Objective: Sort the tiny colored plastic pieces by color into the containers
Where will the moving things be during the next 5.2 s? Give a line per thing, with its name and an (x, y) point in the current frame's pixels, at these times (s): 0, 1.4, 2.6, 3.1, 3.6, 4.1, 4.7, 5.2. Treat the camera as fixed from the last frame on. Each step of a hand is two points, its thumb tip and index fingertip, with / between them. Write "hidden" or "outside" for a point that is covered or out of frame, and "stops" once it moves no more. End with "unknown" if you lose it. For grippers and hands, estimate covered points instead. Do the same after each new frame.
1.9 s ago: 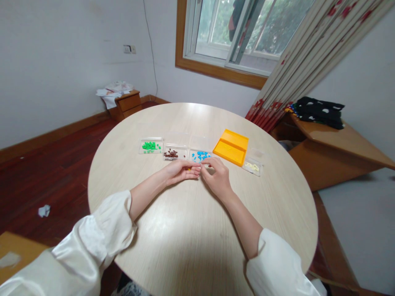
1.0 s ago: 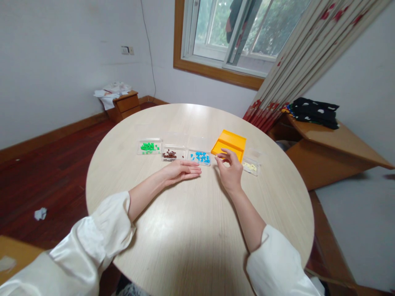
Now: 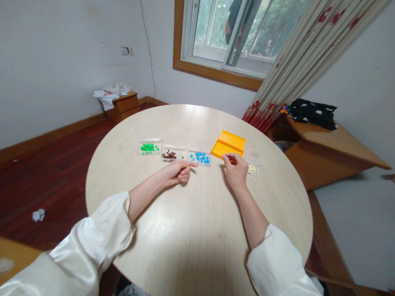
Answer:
tiny yellow plastic pieces: (188, 169) (195, 168) (196, 168) (197, 169) (196, 169) hidden hidden hidden
right hand: (224, 155)/(224, 158) (214, 160)/(210, 158) (199, 167)/(197, 169) (199, 168)/(196, 169) (198, 168)/(196, 169) (201, 166)/(199, 168) (236, 154)/(234, 153) (237, 157)/(232, 151)

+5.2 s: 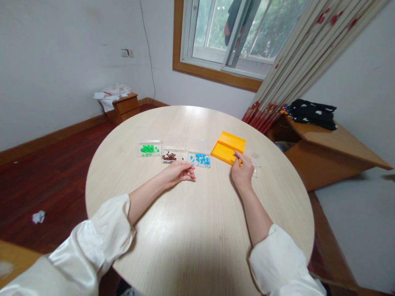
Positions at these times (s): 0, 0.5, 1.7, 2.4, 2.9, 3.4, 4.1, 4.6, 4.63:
left hand: (195, 165)/(193, 170) (189, 156)/(185, 164) (142, 134)/(143, 122) (141, 139)/(146, 138) (151, 142)/(149, 140) (153, 144)/(152, 140) stops
right hand: (237, 159)/(232, 152) (212, 162)/(209, 153) (210, 161)/(205, 152) (208, 161)/(204, 153) (208, 161)/(204, 153) (208, 161)/(204, 154) (208, 161)/(204, 154) (201, 159)/(209, 139) (201, 159)/(209, 138)

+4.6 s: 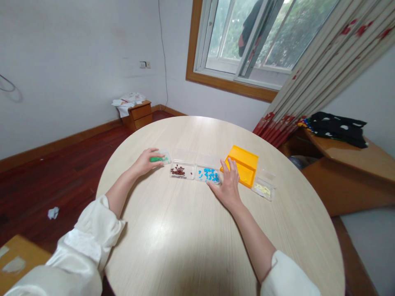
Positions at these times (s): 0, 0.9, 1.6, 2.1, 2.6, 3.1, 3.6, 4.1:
left hand: (165, 162)/(163, 158) (162, 163)/(165, 157) (159, 161)/(161, 154) (158, 160)/(159, 152) (164, 160)/(164, 146) (179, 175)/(176, 152) (181, 185)/(181, 161) (179, 187)/(184, 172)
right hand: (211, 180)/(221, 160) (210, 177)/(219, 158) (210, 179)/(207, 176) stops

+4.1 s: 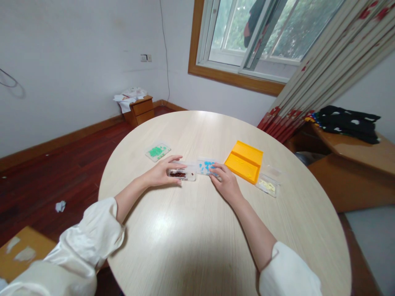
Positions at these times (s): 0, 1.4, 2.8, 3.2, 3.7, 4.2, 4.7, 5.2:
clear box of brown pieces: (183, 173) (183, 171) (188, 167) (189, 167) (190, 168) (159, 140) (157, 143) (156, 142)
clear box of blue pieces: (208, 167) (208, 167) (194, 171) (192, 171) (192, 172) (161, 144) (159, 147) (158, 147)
left hand: (181, 183)/(186, 168) (178, 180)/(184, 172) (188, 175)/(187, 161) (188, 177)/(189, 163) (187, 180)/(191, 162) (163, 150)/(158, 136) (160, 152)/(153, 136) (162, 155)/(143, 131)
right hand: (212, 175)/(208, 172) (211, 174)/(208, 172) (205, 177)/(207, 157) stops

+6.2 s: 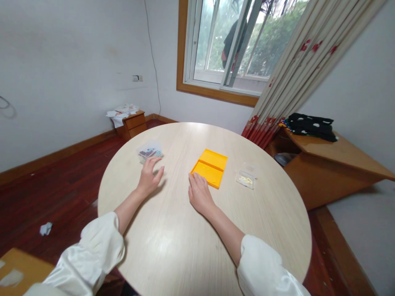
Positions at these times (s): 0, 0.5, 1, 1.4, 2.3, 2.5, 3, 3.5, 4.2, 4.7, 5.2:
yellow hinged plastic case: (210, 168) (195, 174) (197, 174) (198, 172) (197, 173) (198, 173) (199, 174) (199, 174) (197, 183) (198, 183) (196, 179)
right hand: (191, 188)/(187, 175) (209, 177)/(207, 169) (212, 176)/(210, 166) (211, 175)/(215, 163) (209, 176)/(212, 165) (210, 176)/(211, 166) (212, 175)/(212, 168) (211, 175)/(214, 168) (218, 173)/(218, 170) (205, 179)/(208, 168) (228, 170)/(229, 164)

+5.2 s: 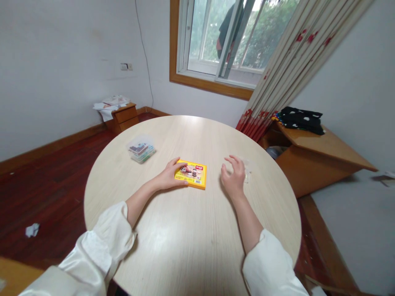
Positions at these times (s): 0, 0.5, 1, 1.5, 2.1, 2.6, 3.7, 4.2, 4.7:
clear box of green pieces: (143, 154) (143, 154) (143, 154) (143, 154) (143, 154) (143, 154) (145, 153) (172, 162) (190, 169)
clear box of brown pieces: (141, 147) (141, 147) (141, 147) (141, 147) (141, 147) (141, 147) (144, 146) (172, 153) (190, 160)
clear box of blue pieces: (142, 150) (142, 150) (142, 150) (142, 150) (142, 150) (142, 150) (145, 150) (172, 158) (190, 165)
clear box of pale yellow pieces: (246, 175) (237, 172) (233, 168) (233, 169) (225, 166) (218, 166) stops
right hand: (223, 165)/(224, 158) (230, 175)/(248, 155) (230, 170)/(231, 167) (228, 172)/(231, 167) (222, 168)/(228, 160) (216, 168)/(221, 160) stops

